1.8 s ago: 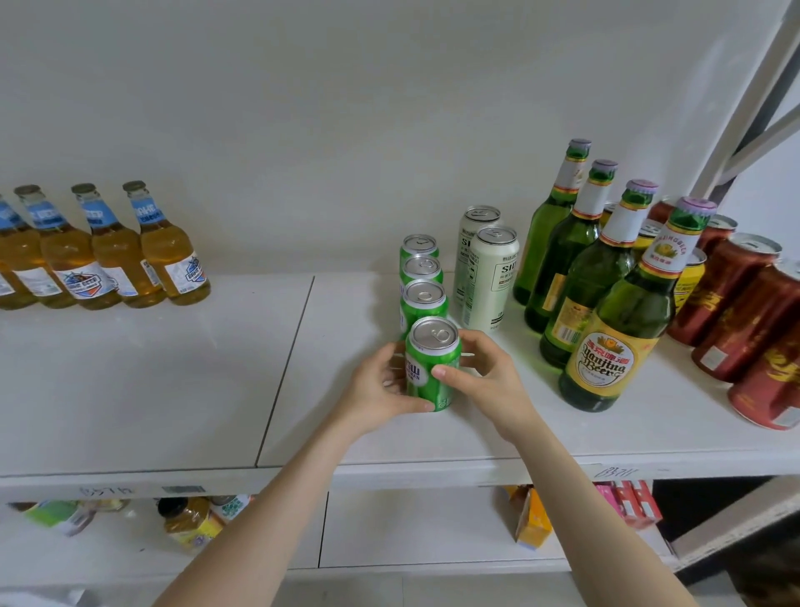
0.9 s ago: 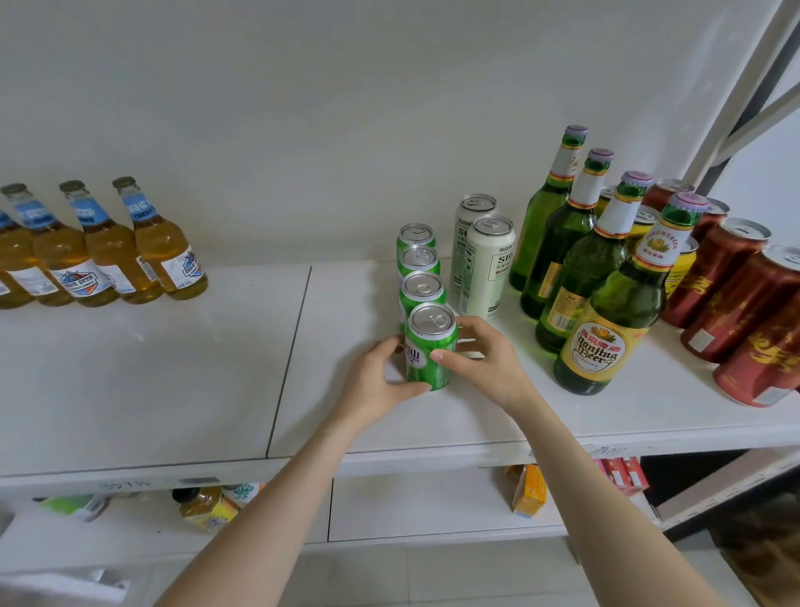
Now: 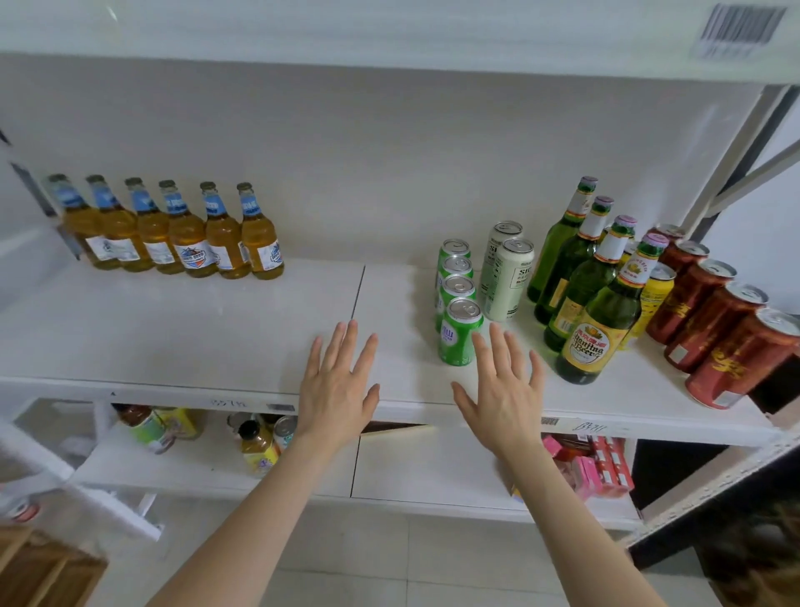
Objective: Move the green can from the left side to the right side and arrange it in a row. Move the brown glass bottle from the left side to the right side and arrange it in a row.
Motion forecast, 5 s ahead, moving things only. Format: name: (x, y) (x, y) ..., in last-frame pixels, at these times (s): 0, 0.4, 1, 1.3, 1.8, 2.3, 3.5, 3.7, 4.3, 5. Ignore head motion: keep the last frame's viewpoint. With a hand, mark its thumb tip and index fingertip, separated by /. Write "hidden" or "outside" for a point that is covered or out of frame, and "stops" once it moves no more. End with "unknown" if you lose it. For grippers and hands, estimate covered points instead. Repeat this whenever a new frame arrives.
brown glass bottle with blue neck label: (260, 239) (260, 239) (260, 239) (260, 239) (260, 239) (261, 240) (255, 260) (244, 263) (216, 277) (315, 308)
brown glass bottle with blue neck label: (226, 239) (226, 239) (226, 239) (226, 239) (226, 239) (227, 236) (206, 259) (183, 269) (145, 278) (250, 298)
left hand: (375, 385)/(368, 335) (311, 380)/(305, 328) (222, 333)/(217, 286) (187, 301)/(179, 258) (205, 262)/(187, 226) (235, 238)/(214, 216) (212, 265)/(218, 249) (189, 273)/(199, 258) (154, 283)/(160, 266) (264, 304)/(262, 285)
right hand: (459, 386)/(485, 338) (390, 383)/(416, 337) (286, 343)/(310, 302) (247, 307)/(271, 271) (243, 258)/(275, 233) (255, 231)/(280, 217) (256, 226)/(256, 231) (243, 225)/(249, 232) (218, 233)/(229, 243) (321, 268)/(327, 267)

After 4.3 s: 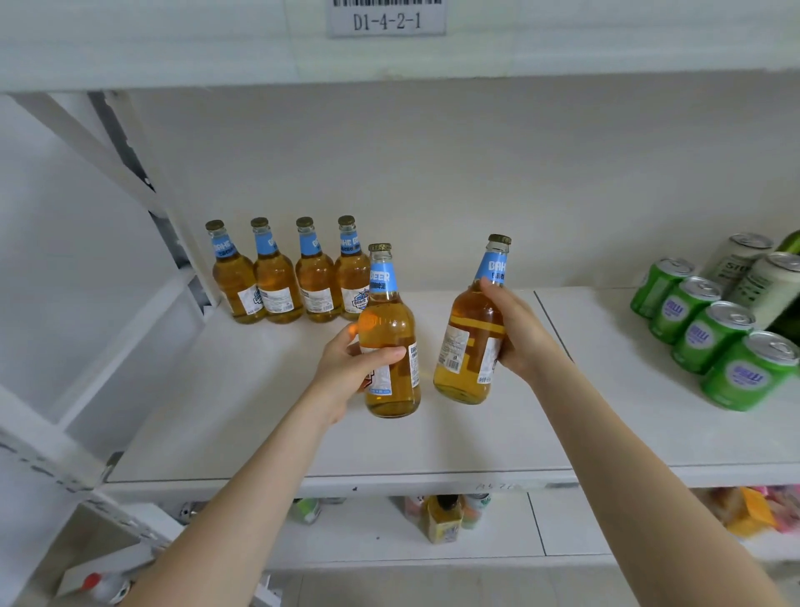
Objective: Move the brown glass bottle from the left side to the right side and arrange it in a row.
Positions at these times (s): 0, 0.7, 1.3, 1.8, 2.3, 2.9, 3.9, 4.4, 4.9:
brown glass bottle with blue neck label: (472, 335) (641, 370) (705, 325) (659, 286) (631, 274) (617, 278) stops
brown glass bottle with blue neck label: (389, 345) (546, 362) (631, 328) (601, 301) (580, 281) stops
left hand: (403, 351)/(387, 325) (574, 370)/(535, 341) (657, 342)/(619, 311) (635, 315)/(582, 284) (601, 297)/(567, 267) (592, 293)/(558, 264) (576, 298)/(542, 271) (577, 322)/(551, 296) (607, 430)/(587, 377)
right hand: (477, 282)/(469, 291) (646, 319)/(639, 316) (709, 284)/(697, 281) (658, 252)/(660, 245) (624, 247)/(627, 239) (610, 260)/(610, 245) (635, 258)/(648, 234) (652, 318)/(666, 277) (690, 427)/(701, 367)

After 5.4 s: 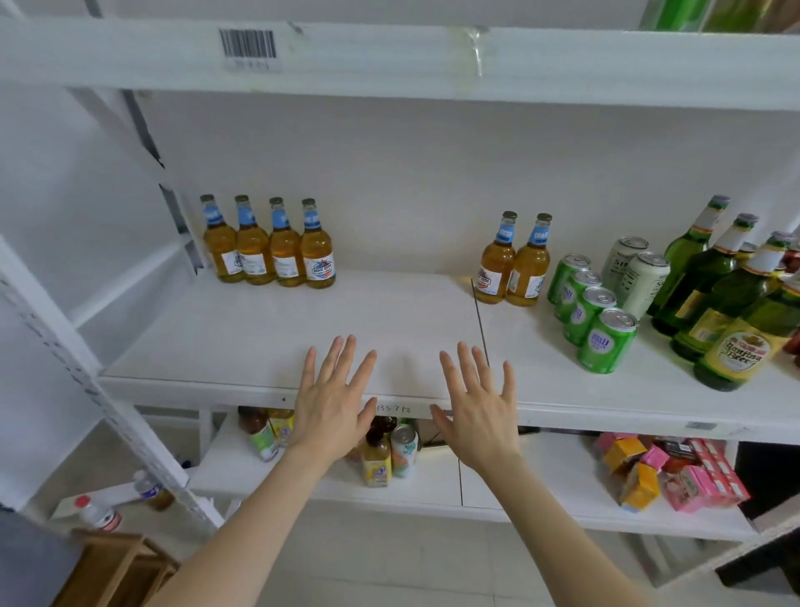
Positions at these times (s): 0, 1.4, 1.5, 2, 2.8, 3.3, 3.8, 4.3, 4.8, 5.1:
brown glass bottle with blue neck label: (318, 252) (318, 252) (318, 252) (317, 252) (323, 265) (310, 265) (317, 273) (365, 286) (464, 301) (526, 300)
brown glass bottle with blue neck label: (286, 250) (286, 250) (286, 250) (291, 251) (283, 264) (263, 262) (265, 268) (312, 279) (412, 291) (475, 287)
left hand: (375, 396)/(369, 347) (280, 275)/(263, 240) (288, 275)/(272, 243) (298, 273)/(286, 250) (292, 281)/(289, 265) (268, 277)/(272, 267) (273, 285)/(273, 273) (322, 299)/(319, 285) (425, 314)/(413, 295) (487, 312)/(472, 292)
right hand: (434, 412)/(451, 359) (312, 268)/(339, 239) (313, 266)/(340, 240) (308, 256)/(317, 243) (318, 256)/(323, 254) (303, 252)/(311, 257) (308, 258)/(318, 263) (357, 273)/(364, 273) (457, 290)/(461, 285) (517, 294)/(521, 285)

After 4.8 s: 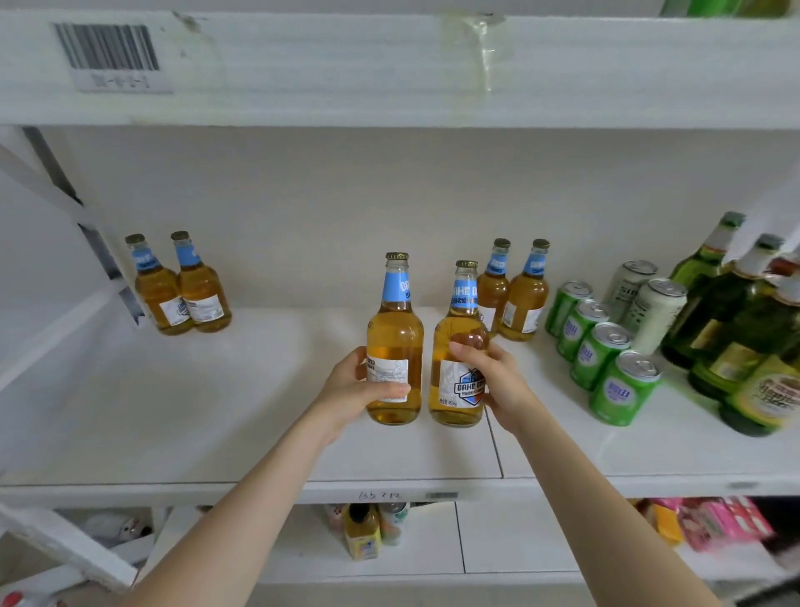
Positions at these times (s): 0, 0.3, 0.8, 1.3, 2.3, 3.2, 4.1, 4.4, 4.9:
brown glass bottle with blue neck label: (459, 359) (532, 352) (570, 337) (544, 325) (538, 321) stops
brown glass bottle with blue neck label: (394, 353) (471, 339) (517, 339) (496, 327) stops
left hand: (412, 386)/(395, 353) (489, 373)/(465, 341) (543, 375)/(502, 341) (516, 361)/(485, 328) (514, 354)/(481, 326) (467, 364)/(448, 337) (410, 508)/(394, 459) (342, 528)/(333, 468) (221, 487)/(225, 428)
right hand: (450, 347)/(453, 337) (521, 346)/(524, 331) (556, 343)/(558, 323) (530, 327)/(544, 309) (522, 327)/(539, 306) (525, 354)/(552, 330) (497, 517)/(514, 453) (430, 530)/(456, 466) (296, 495)/(330, 435)

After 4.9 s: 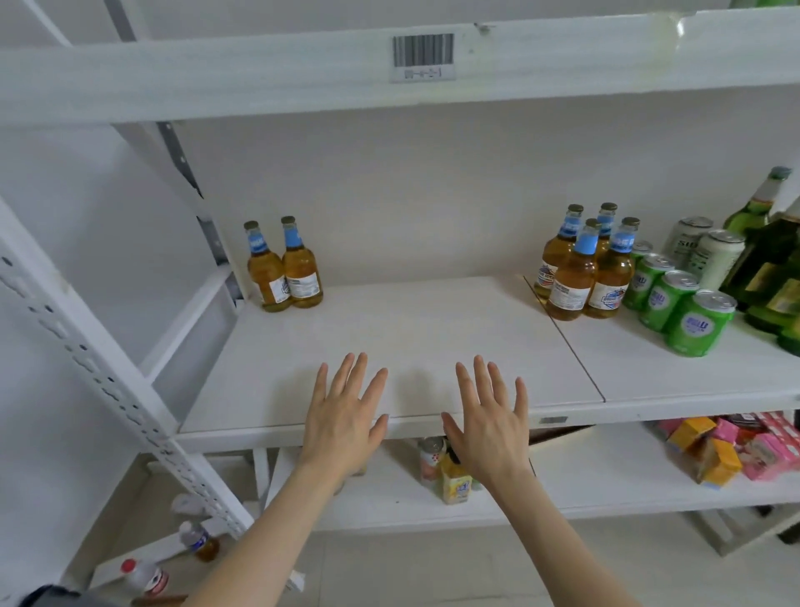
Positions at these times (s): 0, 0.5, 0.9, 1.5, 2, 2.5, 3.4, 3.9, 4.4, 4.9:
brown glass bottle with blue neck label: (301, 269) (301, 269) (301, 269) (301, 269) (304, 271) (309, 291) (317, 325) (410, 356) (547, 351) (669, 327)
brown glass bottle with blue neck label: (268, 274) (268, 274) (268, 274) (268, 274) (271, 275) (267, 297) (244, 328) (315, 360) (447, 351) (578, 320)
left hand: (386, 415)/(379, 370) (299, 362)/(293, 325) (269, 324)/(257, 291) (281, 301)/(250, 276) (283, 291)/(265, 275) (280, 311)/(271, 296) (257, 344)/(257, 331) (331, 381)/(333, 361) (471, 372)/(451, 351) (607, 338)/(569, 323)
right hand: (445, 420)/(467, 371) (357, 366)/(377, 326) (314, 316)/(336, 280) (300, 289)/(325, 260) (290, 276)/(310, 258) (298, 284)/(310, 273) (308, 309)/(318, 305) (404, 340)/(410, 331) (545, 335)/(542, 324) (672, 313)/(658, 302)

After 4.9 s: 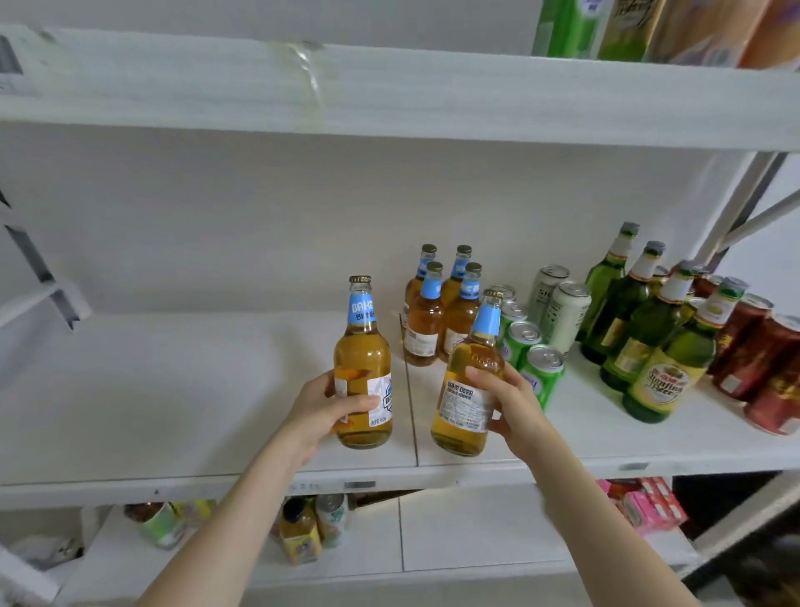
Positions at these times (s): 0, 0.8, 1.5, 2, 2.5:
brown glass bottle with blue neck label: (470, 388) (486, 351) (475, 347) stops
brown glass bottle with blue neck label: (362, 377) (417, 355) (420, 351) (425, 348) (428, 348)
left hand: (381, 400)/(372, 376) (437, 387)/(411, 355) (431, 389)/(413, 352) stops
right hand: (464, 374)/(471, 358) (464, 362)/(482, 331) (457, 359)/(478, 330) (461, 366)/(479, 344) (463, 366)/(479, 344)

